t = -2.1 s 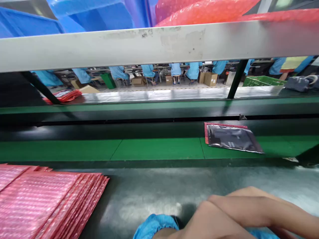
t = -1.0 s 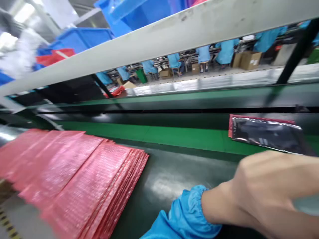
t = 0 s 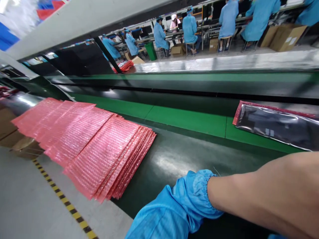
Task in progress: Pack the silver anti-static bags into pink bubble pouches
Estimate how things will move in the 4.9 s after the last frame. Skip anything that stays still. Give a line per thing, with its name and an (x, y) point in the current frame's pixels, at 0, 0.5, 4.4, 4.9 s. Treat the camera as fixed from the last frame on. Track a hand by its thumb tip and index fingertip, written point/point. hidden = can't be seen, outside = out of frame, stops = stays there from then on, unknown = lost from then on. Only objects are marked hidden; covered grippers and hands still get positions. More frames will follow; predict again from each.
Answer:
silver anti-static bag: (279, 126) (279, 126) hidden (247, 181)
pink bubble pouch: (238, 112) (238, 112) (187, 131) (193, 134)

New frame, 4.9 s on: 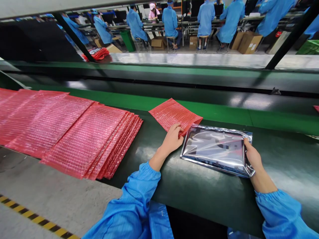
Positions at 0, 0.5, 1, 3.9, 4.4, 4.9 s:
silver anti-static bag: (216, 150) (221, 149) (225, 148) (215, 150) (216, 152) (215, 149)
pink bubble pouch: (175, 116) (179, 118) (181, 115) (186, 112) stops
left hand: (179, 136)/(183, 133) (182, 139)/(187, 134) (184, 136)/(182, 141) (179, 127)/(181, 127) (179, 132)/(181, 126) (180, 130)/(182, 131)
right hand: (242, 137)/(237, 145) (246, 138)/(241, 146) (252, 137)/(246, 145) (242, 136)/(236, 144) (241, 138)/(234, 145) unknown

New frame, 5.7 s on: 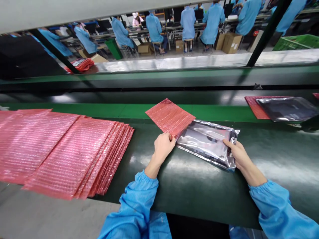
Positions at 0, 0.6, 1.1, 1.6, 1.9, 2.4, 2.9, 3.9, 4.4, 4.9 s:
silver anti-static bag: (207, 143) (209, 142) (212, 139) (214, 143) (213, 136) (196, 160) (192, 208) (188, 214) (189, 206) (190, 204)
pink bubble pouch: (170, 118) (172, 119) (176, 119) (172, 126) (179, 120) (172, 125) (184, 143) (182, 153) (182, 151) (182, 149)
left hand: (172, 138)/(170, 142) (175, 142)/(175, 145) (177, 141)/(177, 145) (189, 149)/(189, 153) (196, 147)/(194, 152) (177, 147)/(176, 144) (181, 176)/(182, 174) (163, 189)/(163, 197) (163, 188)/(161, 192) (166, 185)/(163, 189)
right hand: (221, 139)/(222, 140) (224, 138)/(228, 139) (228, 136)/(234, 141) (225, 138)/(227, 138) (226, 138)/(228, 138) (226, 147)/(217, 147) (210, 169)/(210, 174) (216, 203)/(221, 215) (210, 187)/(209, 189) (208, 187)/(210, 186)

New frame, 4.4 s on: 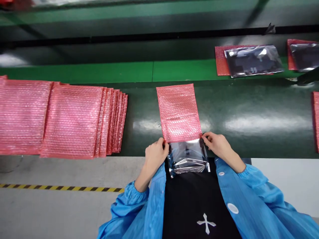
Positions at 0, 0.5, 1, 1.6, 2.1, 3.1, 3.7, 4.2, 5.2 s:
silver anti-static bag: (186, 151) (187, 150) (186, 149) (189, 158) (191, 170) hidden hidden hidden hidden
pink bubble pouch: (178, 113) (178, 111) (179, 110) (184, 119) (186, 136) (202, 122) (183, 116) (155, 129) (70, 127)
silver anti-static bag: (253, 61) (253, 61) (253, 61) (253, 61) (253, 61) (253, 61) (253, 61) (253, 61) (202, 66)
left hand: (165, 143)/(163, 146) (167, 141)/(164, 144) (167, 140)/(164, 142) (169, 151)/(166, 151) (171, 169)/(167, 169) (115, 105)/(124, 111) (164, 117)/(186, 138) (135, 132)/(139, 134) (61, 149)/(52, 160)
right hand: (202, 138)/(202, 139) (201, 138)/(202, 137) (198, 135)/(203, 133) (207, 148)/(209, 150) (210, 163)/(212, 165) (266, 131)/(269, 138) (183, 159)/(189, 169) (171, 154)/(169, 156) (221, 70)/(227, 75)

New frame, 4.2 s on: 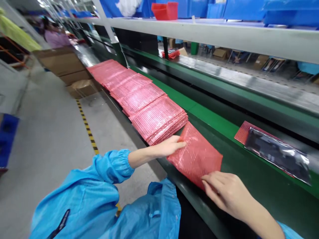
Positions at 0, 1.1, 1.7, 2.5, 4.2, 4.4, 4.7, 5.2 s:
pink bubble pouch: (196, 155) (152, 113) (155, 112) stops
silver anti-static bag: (277, 154) (261, 142) (251, 143) outside (235, 213) (236, 209) (237, 206) (234, 201)
pink bubble pouch: (243, 133) (243, 133) (276, 133) (253, 152) (223, 145) (219, 143) stops
left hand: (189, 146)/(189, 149) (143, 120)/(135, 122) (211, 138)/(210, 135) (219, 130)/(217, 131) (206, 164)/(211, 162) (200, 166)/(206, 158) (198, 167)/(200, 164) (198, 166)/(195, 169)
right hand: (206, 184)/(200, 185) (283, 159)/(288, 169) (248, 157)/(249, 167) outside (271, 223)/(259, 228) (274, 225)/(262, 228) (275, 224)/(260, 228) (273, 216)/(255, 216)

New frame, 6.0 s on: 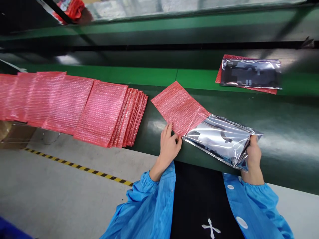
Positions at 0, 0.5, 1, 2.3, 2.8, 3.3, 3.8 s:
silver anti-static bag: hidden hidden (219, 133) (195, 159) (194, 163) (193, 167) (191, 180)
pink bubble pouch: (179, 109) (177, 117) (187, 110) (198, 116) (200, 121) (195, 130) (195, 145)
left hand: (179, 137)/(179, 142) (190, 145)/(190, 150) (200, 145)/(195, 139) (184, 137)/(183, 135) (175, 139)/(175, 146) (172, 153)/(167, 160) (168, 171)/(162, 176)

